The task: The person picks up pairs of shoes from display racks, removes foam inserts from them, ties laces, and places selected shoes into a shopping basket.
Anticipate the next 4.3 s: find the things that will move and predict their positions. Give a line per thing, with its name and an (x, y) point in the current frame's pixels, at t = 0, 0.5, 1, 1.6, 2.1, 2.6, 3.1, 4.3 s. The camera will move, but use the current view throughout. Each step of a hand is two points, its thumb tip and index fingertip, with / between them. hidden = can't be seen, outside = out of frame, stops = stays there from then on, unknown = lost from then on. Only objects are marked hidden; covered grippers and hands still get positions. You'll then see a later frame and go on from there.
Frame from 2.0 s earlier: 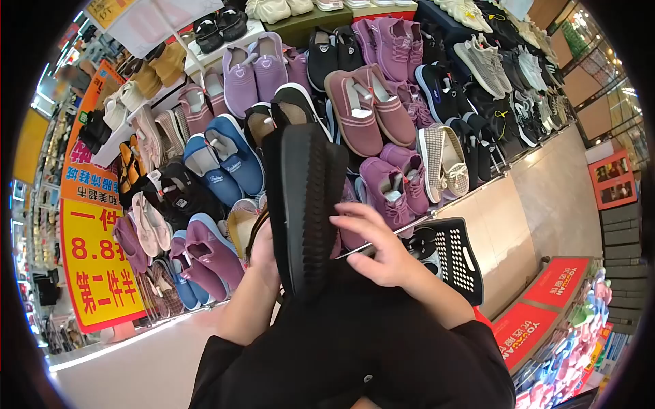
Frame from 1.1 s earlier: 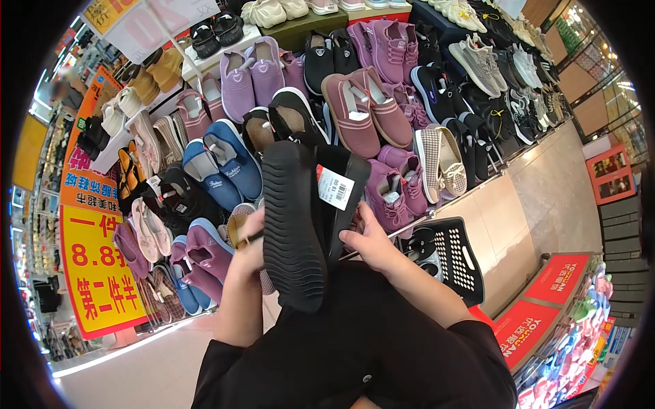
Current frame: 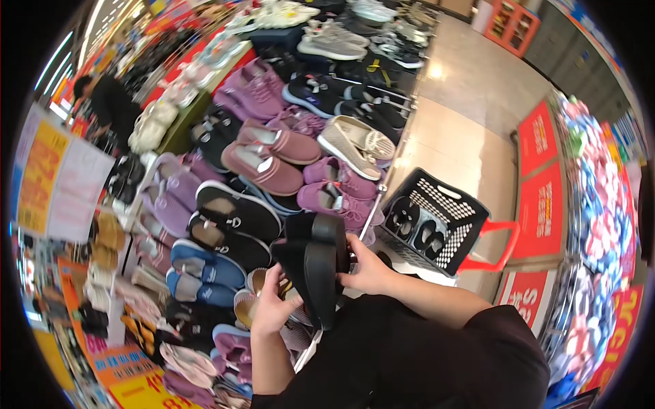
black shoes with orange insoles: (312, 264) (353, 275) (429, 234) (445, 219) (460, 207) (460, 207) (460, 207) hidden
black shopping basket with red handle: (432, 225) (432, 225) (432, 225) (432, 225) (432, 225) (440, 219) (448, 215) (470, 168)
left hand: (307, 297)/(287, 258) (354, 295)/(360, 277) (430, 238)/(426, 234) (441, 217)/(440, 216) (436, 229)/(435, 224) (410, 240)/(406, 236) (443, 246)/(440, 242) (467, 213)/(463, 210)
right hand: (335, 274)/(334, 234) (358, 282)/(354, 247) (461, 254)/(454, 234) (482, 275)/(480, 268) (503, 262)/(509, 255) (505, 244)/(515, 237) (501, 254)/(511, 243) (473, 206)/(473, 200)

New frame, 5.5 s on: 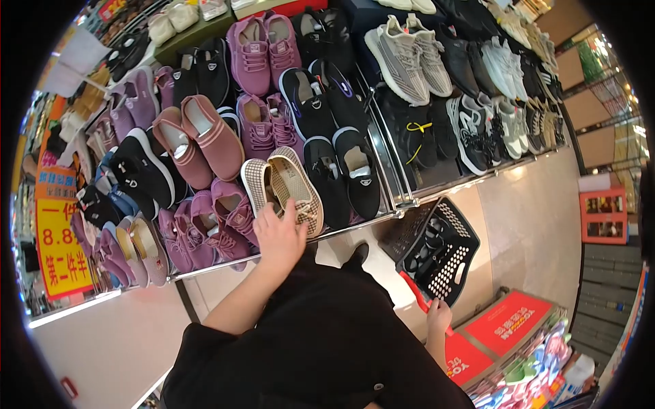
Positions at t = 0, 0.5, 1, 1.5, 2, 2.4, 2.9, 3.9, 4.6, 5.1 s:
black shopping basket with red handle: (435, 251) (453, 257) stops
beige checkered flats with bows: (283, 192) (289, 209) (336, 210) (339, 202) (348, 216) (351, 224) (349, 226) (337, 229) (345, 220) (337, 214)
left hand: (304, 224)/(296, 203) (306, 235)/(296, 231) (298, 257)/(256, 235) (293, 228)/(299, 211) (310, 267)/(307, 221) (316, 274)/(314, 227) (316, 247)/(309, 208) (351, 212)/(333, 183) (371, 238)/(366, 220) (372, 245)/(377, 227)
right hand: (436, 300)/(434, 307) (391, 239)/(387, 237) (381, 227)/(345, 202) (392, 215)/(358, 184) (411, 235)/(367, 202) (404, 238)/(374, 203) (401, 237)/(370, 213) (368, 234)/(349, 209) (384, 226)/(362, 200) (381, 221)/(358, 194)

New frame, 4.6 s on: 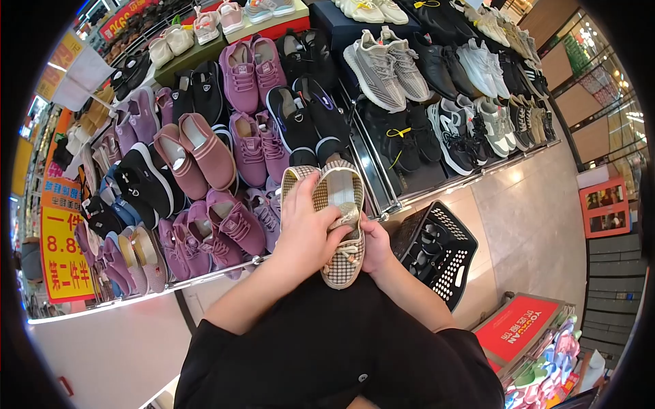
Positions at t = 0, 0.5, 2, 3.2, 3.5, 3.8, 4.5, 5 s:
beige checkered flats with bows: (327, 222) (329, 202) (339, 199) (251, 188) (249, 209) (311, 202) (481, 267) (471, 275)
left hand: (346, 233)/(340, 216) (346, 237)/(349, 220) (293, 215)/(281, 198) (277, 175)/(294, 160) (267, 201)/(280, 183) (267, 195)/(275, 177) (392, 249)/(399, 247) (412, 268)/(423, 257)
right hand: (362, 223)/(340, 201) (358, 218)/(336, 196) (355, 210)/(335, 188) (315, 244)/(305, 228) (299, 270)/(287, 257) (308, 257)/(302, 239) (395, 302)/(405, 282) (439, 287)/(445, 283)

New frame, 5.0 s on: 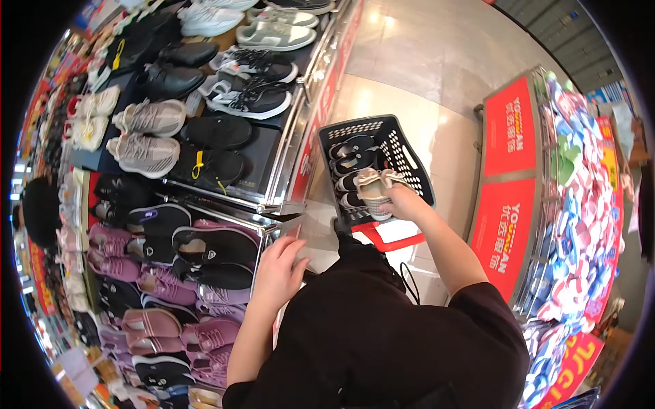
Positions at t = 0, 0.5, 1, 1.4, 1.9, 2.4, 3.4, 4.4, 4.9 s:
dusty pink knit slip-on shoes: (152, 335) (152, 335) (150, 333) (150, 326) (194, 304) (211, 299) (194, 307) (219, 290) (211, 294)
left hand: (306, 261)/(303, 243) (261, 311)/(253, 302) (145, 344)/(146, 351) (137, 333)/(139, 338) (193, 325)/(187, 317) (200, 331)/(193, 331) (177, 342)/(174, 324) (188, 338)/(193, 301) (185, 337)/(176, 303)
right hand: (382, 209)/(385, 199) (380, 194)/(379, 188) (308, 234)/(302, 225) (299, 263)/(294, 253) (205, 341)/(178, 274) (231, 287)/(214, 253) (205, 280)/(206, 275) (227, 265)/(215, 267) (231, 304)/(204, 289)

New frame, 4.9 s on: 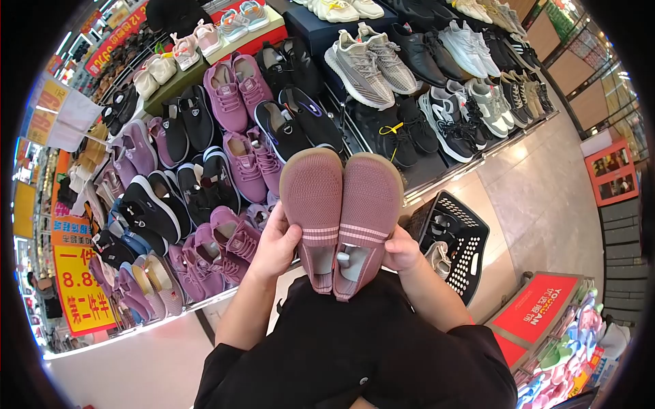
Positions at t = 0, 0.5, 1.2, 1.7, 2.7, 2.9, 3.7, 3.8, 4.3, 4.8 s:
dusty pink knit slip-on shoes: (340, 220) (336, 212) (313, 214) (283, 224) (306, 220) (321, 218) (408, 253) (425, 257) (417, 262) (392, 264)
left hand: (296, 227)/(301, 193) (299, 224)/(280, 196) (318, 232)/(276, 192) (278, 218)/(278, 189) (314, 220)/(328, 201) (340, 225)/(353, 210) (429, 260)/(433, 227) (443, 263)/(443, 236) (432, 268)/(417, 261) (408, 269)/(399, 269)
right hand: (390, 246)/(355, 212) (370, 247)/(356, 201) (338, 274)/(338, 201) (330, 265)/(321, 210) (347, 264)/(355, 245) (368, 261)/(381, 247) (467, 271)/(443, 250) (479, 274)/(462, 253) (467, 260)/(449, 251) (438, 261)/(439, 258)

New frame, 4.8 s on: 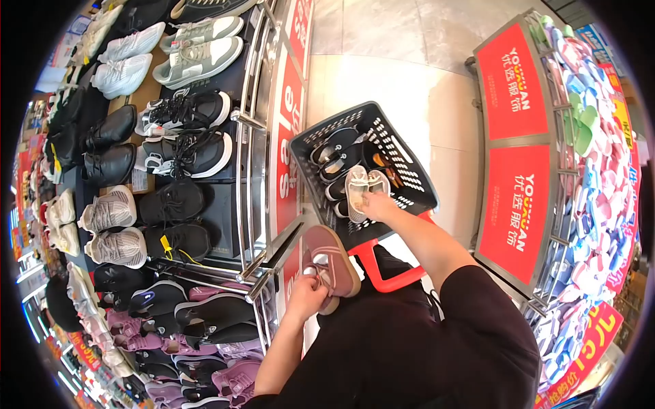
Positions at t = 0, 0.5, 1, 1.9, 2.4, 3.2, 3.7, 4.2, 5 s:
beige checkered flats with bows: (366, 191) (369, 191) (379, 190) (360, 219) stops
dusty pink knit slip-on shoes: (325, 266) (324, 273) (323, 220) (330, 175) (330, 175) (330, 175) (330, 175) (330, 175) hidden
black slip-ons with blue-gray soles: (217, 319) (217, 319) (217, 319) (217, 319) (217, 319) (214, 327) (216, 326) (211, 389) (221, 403)
left hand: (323, 289)/(318, 294) (318, 293)/(312, 292) (324, 245)/(320, 241) (309, 310)/(308, 303) (284, 361)/(286, 363) (274, 376)/(279, 375) (266, 374)/(271, 373) outside/(228, 388) outside/(208, 394)
right hand: (360, 207)/(361, 195) (369, 208)/(372, 206) (380, 208)/(380, 199) (362, 290)/(354, 272) (268, 335)/(249, 324) (228, 342)/(211, 336) (227, 338)/(217, 334) (236, 407)/outside outside/(219, 399)

